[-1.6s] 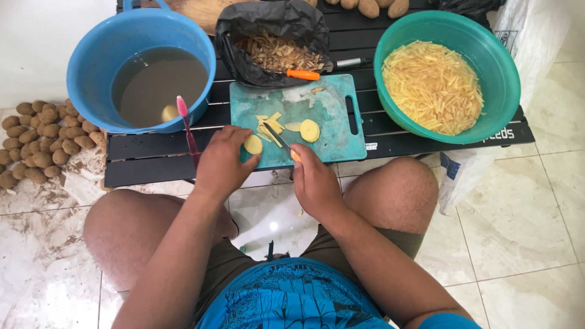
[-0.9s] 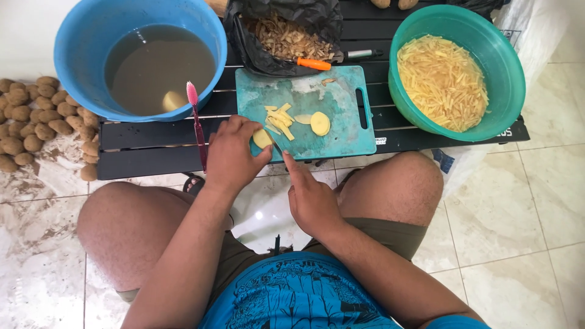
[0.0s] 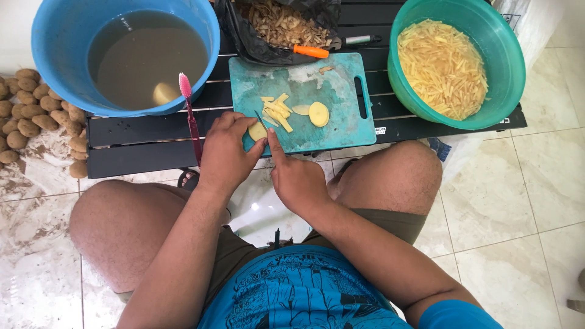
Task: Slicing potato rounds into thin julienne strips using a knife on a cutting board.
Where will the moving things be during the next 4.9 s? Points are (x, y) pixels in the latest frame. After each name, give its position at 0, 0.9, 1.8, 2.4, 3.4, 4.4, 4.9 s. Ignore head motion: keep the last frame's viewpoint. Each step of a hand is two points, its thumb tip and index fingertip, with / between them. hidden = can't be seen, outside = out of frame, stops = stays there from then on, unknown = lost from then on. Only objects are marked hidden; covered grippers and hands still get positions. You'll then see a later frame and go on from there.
right hand: (280, 167)/(272, 128) (277, 165)/(267, 128) (276, 167)/(268, 130) (284, 179)/(274, 142) (286, 177)/(274, 141) (283, 173)/(271, 138) (275, 166)/(268, 128)

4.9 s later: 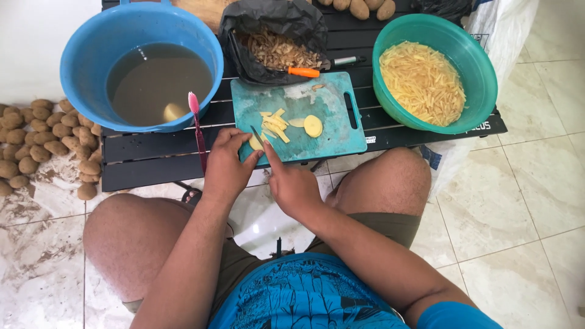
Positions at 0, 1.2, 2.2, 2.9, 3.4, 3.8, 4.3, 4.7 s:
small knife with orange handle: (262, 141) (271, 157) (263, 147) (268, 152) (264, 147) (264, 144) (264, 152) (259, 146)
right hand: (275, 176)/(267, 142) (287, 189)/(277, 157) (276, 180)/(269, 145) (282, 186)/(271, 153) (277, 181)/(266, 149) (276, 177)/(269, 144) (279, 186)/(269, 152) (272, 179)/(262, 146)

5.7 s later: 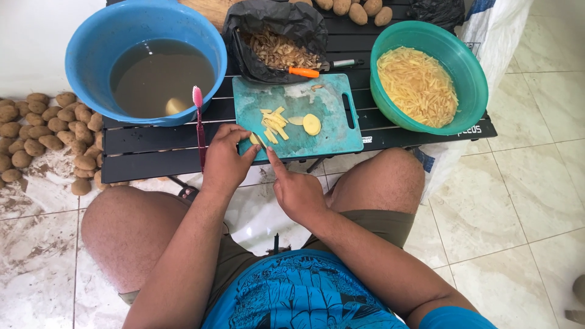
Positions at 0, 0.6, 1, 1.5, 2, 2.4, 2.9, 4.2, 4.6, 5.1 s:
right hand: (281, 181)/(270, 148) (272, 169)/(261, 141) (279, 173)/(268, 140) (277, 179)/(267, 147) (272, 168)/(263, 137) (276, 177)/(266, 144) (272, 175)/(264, 143) (272, 170)/(262, 140) (277, 175)/(266, 144) (273, 175)/(262, 144)

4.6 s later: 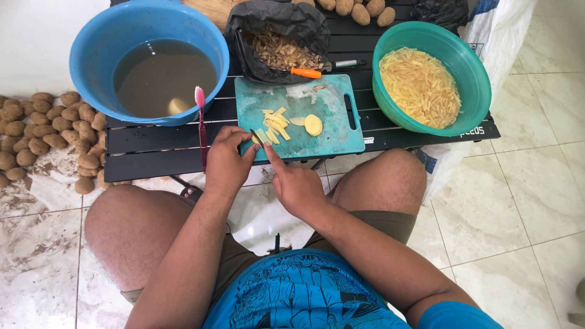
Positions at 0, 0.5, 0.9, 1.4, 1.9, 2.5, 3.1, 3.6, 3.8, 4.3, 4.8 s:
small knife with orange handle: (262, 144) (260, 143) (258, 137) (260, 146) (259, 141) (258, 144) (260, 135) (287, 148) (287, 145) (289, 149) (288, 151)
yellow potato slice: (255, 140) (254, 140) (253, 139) (254, 141) (254, 140) (255, 140) (255, 140) (268, 136) (269, 136) hidden hidden
left hand: (256, 149)/(250, 138) (255, 149)/(249, 138) (254, 149)/(249, 137) (254, 148)/(250, 140) (252, 148)/(250, 139) (250, 148)/(250, 140) (250, 149)/(250, 140) (261, 142)/(261, 135) (264, 148)/(262, 132) (268, 149)/(273, 138) (254, 140)/(265, 127)
right hand: (278, 175)/(267, 144) (274, 175)/(263, 144) (271, 169)/(261, 137) (276, 177)/(265, 146) (273, 171)/(263, 140) (273, 178)/(262, 144) (272, 165)/(265, 134) (293, 160)/(290, 144) (293, 157)/(292, 143) (293, 158)/(291, 144) (300, 160)/(292, 151)

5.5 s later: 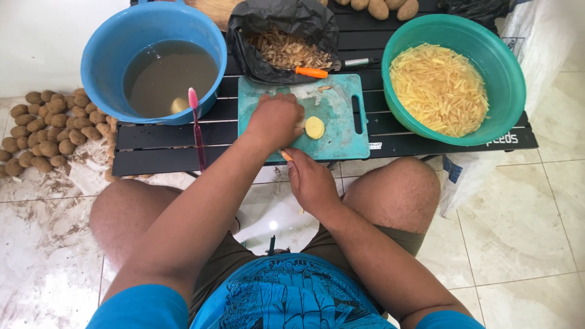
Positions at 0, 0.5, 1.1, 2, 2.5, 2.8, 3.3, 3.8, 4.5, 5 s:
small knife with orange handle: (284, 154) (282, 154) (281, 143) (277, 150) (271, 151) (269, 145) (269, 147) (263, 136) (263, 138) (269, 153)
thin pale potato slice: (301, 123) (302, 111) (255, 136) stops
left hand: (297, 129)/(299, 117) (294, 110)/(294, 108) (248, 148)/(248, 142) (256, 149)/(257, 134) stops
right hand: (293, 162)/(286, 152) (292, 163)/(287, 152) (293, 160)/(287, 141) (292, 180)/(283, 150) (286, 183)/(277, 154) (283, 176)/(273, 146) (284, 179)/(274, 149) (278, 165)/(270, 137) (276, 170)/(267, 142) (285, 187)/(277, 157)

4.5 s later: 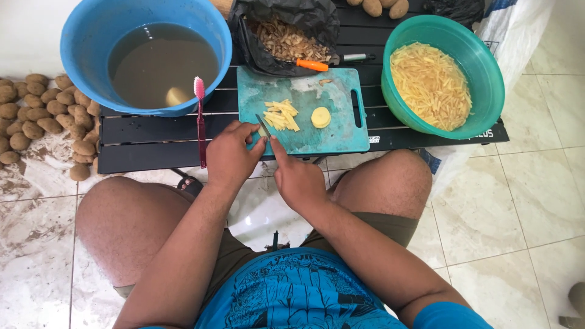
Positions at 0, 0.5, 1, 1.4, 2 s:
small knife with orange handle: (268, 133) (276, 149) (268, 138) (273, 146) (267, 135)
right hand: (281, 167)/(273, 138) (292, 183)/(284, 153) (283, 172)/(274, 143) (286, 183)/(279, 152) (280, 171)/(278, 139)

